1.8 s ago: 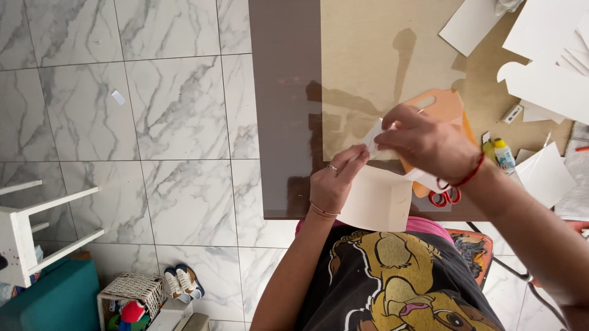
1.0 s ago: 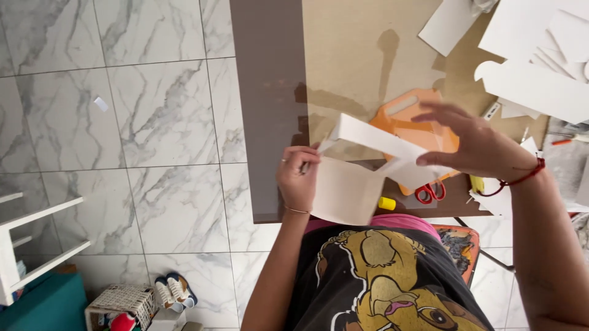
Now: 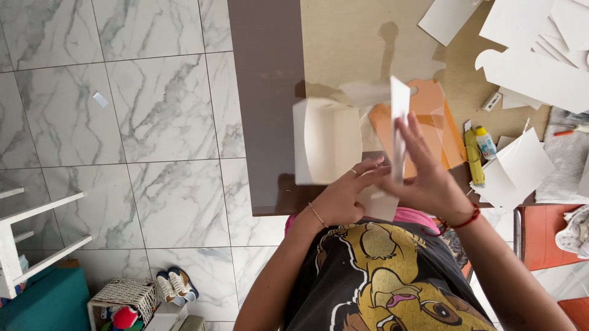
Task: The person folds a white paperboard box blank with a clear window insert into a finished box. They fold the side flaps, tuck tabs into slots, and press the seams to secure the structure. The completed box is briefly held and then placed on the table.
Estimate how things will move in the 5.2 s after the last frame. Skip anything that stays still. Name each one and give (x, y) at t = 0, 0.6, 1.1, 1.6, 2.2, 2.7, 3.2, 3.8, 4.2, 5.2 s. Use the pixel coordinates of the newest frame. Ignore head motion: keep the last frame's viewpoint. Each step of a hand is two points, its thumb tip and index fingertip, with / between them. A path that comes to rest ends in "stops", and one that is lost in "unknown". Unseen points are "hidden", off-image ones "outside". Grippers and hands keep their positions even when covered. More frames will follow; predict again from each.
white paperboard box with clear window: (354, 147) (351, 135) (342, 136) (334, 137) (338, 149) (335, 156) (331, 171) (332, 191) (326, 189) (321, 187)
left hand: (357, 207)/(391, 171) (372, 174)/(372, 177) (372, 166)/(377, 174) (369, 165)/(376, 174) (366, 178)/(373, 162) (382, 168)/(382, 158) (388, 179)/(386, 164) (292, 237)/(291, 229) (293, 210)/(282, 194) (323, 190)/(313, 166)
right hand: (375, 185)/(394, 115) (402, 141)/(408, 106) (382, 157)/(382, 124) (370, 161)/(360, 140) (374, 180)/(357, 173) (369, 189)/(361, 176) (381, 165)/(381, 150) (376, 207)/(371, 188) (366, 211)/(368, 187) (319, 198)/(318, 167)

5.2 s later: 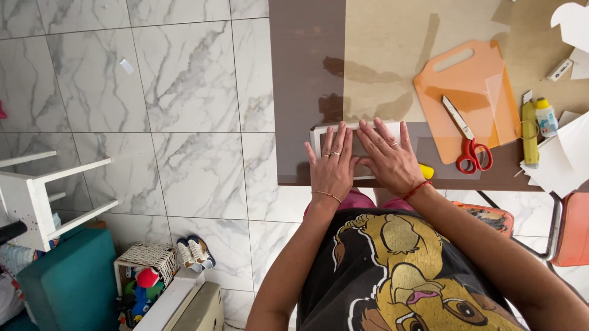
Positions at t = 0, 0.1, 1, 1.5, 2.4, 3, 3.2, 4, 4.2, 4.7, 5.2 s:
white paperboard box with clear window: (357, 152) (356, 151) (356, 152) (356, 151) (357, 153) (390, 124) (396, 124) (386, 147) (378, 138) (379, 125) (370, 129)
left hand: (359, 156)/(350, 129) (360, 155)/(347, 128) (345, 164)/(326, 132) (316, 152)/(310, 131) (318, 171)/(316, 158) (336, 144)/(333, 138) (337, 141)/(336, 137) (362, 179)/(324, 133) (353, 163)/(328, 132) (358, 160)/(330, 123) (334, 150)/(310, 126)
right hand: (355, 163)/(357, 129) (355, 161)/(357, 128) (375, 154)/(375, 129) (394, 147)/(399, 126) (400, 157)/(396, 155) (457, 118)/(437, 130) (463, 118)/(441, 133) (460, 103)/(414, 145) (432, 115)/(418, 140) (405, 124)/(417, 111) (402, 159)/(442, 103)

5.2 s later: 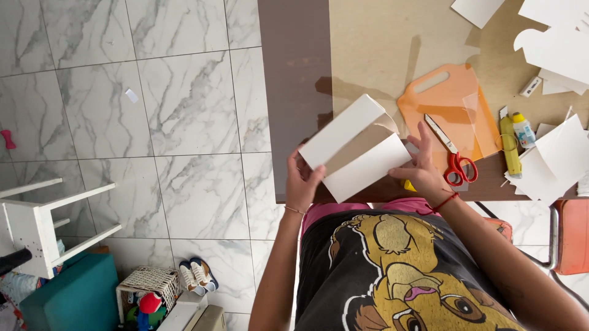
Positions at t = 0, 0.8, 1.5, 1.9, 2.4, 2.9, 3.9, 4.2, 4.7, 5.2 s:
left hand: (323, 169)/(301, 148) (323, 150)/(314, 134) (294, 198)/(306, 127) (291, 190)/(302, 118) (297, 183)/(301, 117) (313, 187)/(319, 133) (288, 144)/(299, 122) (290, 145)/(301, 122) (294, 147)/(301, 122) (299, 149)/(303, 122)
right hand: (387, 175)/(419, 123) (391, 196)/(397, 160) (412, 206)/(416, 171) (422, 212)/(430, 169) (418, 209)/(425, 167) (411, 207)/(427, 170) (409, 209)/(417, 168) (409, 210)/(417, 169) (406, 208)/(413, 165) (409, 207)/(413, 160)

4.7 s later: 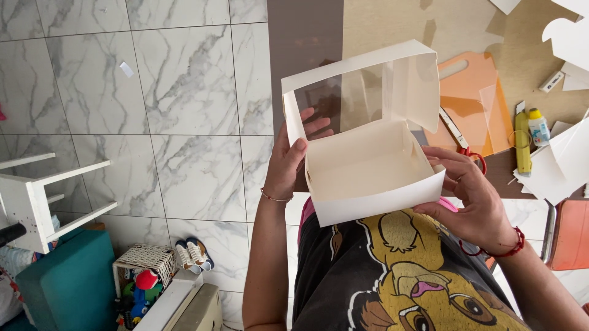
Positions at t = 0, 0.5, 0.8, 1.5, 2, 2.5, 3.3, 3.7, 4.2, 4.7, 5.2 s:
white paperboard box with clear window: (364, 137) (366, 139) (359, 151) (357, 152) (357, 151) (354, 152) (353, 153) (354, 153) (354, 142) (356, 128) (354, 125)
left hand: (303, 139)/(311, 111) (309, 143)/(313, 111) (293, 146)/(305, 97) (292, 139)/(295, 87) (290, 137)/(294, 86) (282, 132)/(283, 87) (281, 132)/(283, 90) (285, 132)/(288, 93) (297, 143)/(298, 119) (303, 156)/(315, 132) (336, 153)/(305, 140)
right hand: (419, 209)/(431, 165) (421, 207)/(429, 158) (419, 215)/(422, 163) (415, 216)/(415, 170) (416, 214)/(417, 173) (412, 214)/(411, 170) (411, 215)/(408, 169) (412, 213)/(410, 168) (411, 204)/(418, 168) (405, 160)/(405, 153) (386, 125)/(401, 113)

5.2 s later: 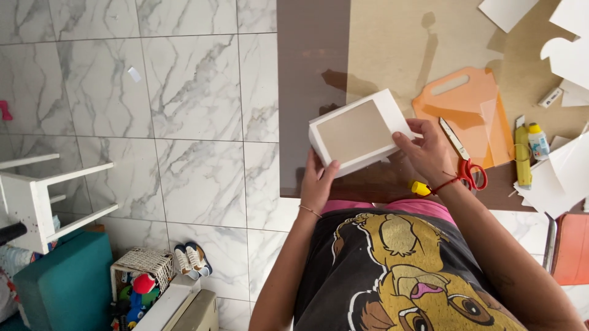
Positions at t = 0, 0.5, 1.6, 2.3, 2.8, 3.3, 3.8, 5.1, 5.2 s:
white paperboard box with clear window: (361, 133) (357, 135) (357, 133) (427, 137) outside outside hidden hidden hidden
left hand: (343, 159)/(312, 147) (330, 154)/(305, 145) (341, 144)/(320, 119) (377, 159)/(367, 132) (446, 185)/(444, 169) (456, 184)/(450, 168) (345, 172)/(330, 156) (306, 177)/(294, 170) (307, 177)/(294, 171)
right hand: (392, 134)/(407, 123) (383, 141)/(401, 128) (377, 126)/(385, 95) (473, 170)/(475, 143) outside outside (474, 182)/(487, 170) (540, 177)/(541, 167) (530, 177)/(533, 168)

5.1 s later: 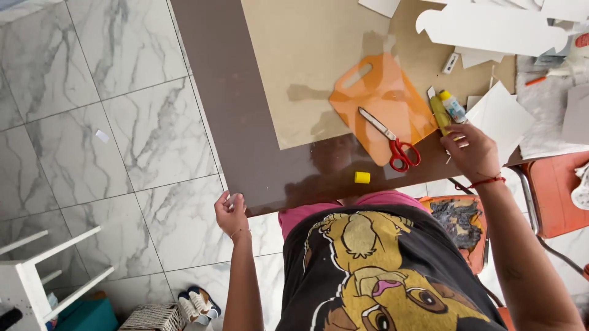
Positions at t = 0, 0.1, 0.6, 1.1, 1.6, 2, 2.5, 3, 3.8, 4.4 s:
small white paperboard square: (502, 112) (502, 112) (502, 112) (498, 108) (501, 107) (500, 108) (507, 104) (347, 153) (322, 166) (411, 106)
left hand: (239, 196)/(228, 192) (240, 196)/(229, 193) (244, 210)/(232, 214) (253, 206)/(253, 201) (272, 205)/(268, 193) (273, 205)/(266, 196) (277, 204)/(270, 195) (281, 202)/(275, 193) (296, 203)/(294, 196) (297, 204)/(297, 197)
right hand: (446, 140)/(445, 131) (438, 142)/(438, 134) (472, 139)/(511, 112) (481, 133)/(513, 111) (484, 132)/(506, 114) (485, 134)/(507, 114) (504, 125)/(509, 115) (369, 155)/(362, 136) (335, 153)/(329, 145) (411, 145)/(420, 129)

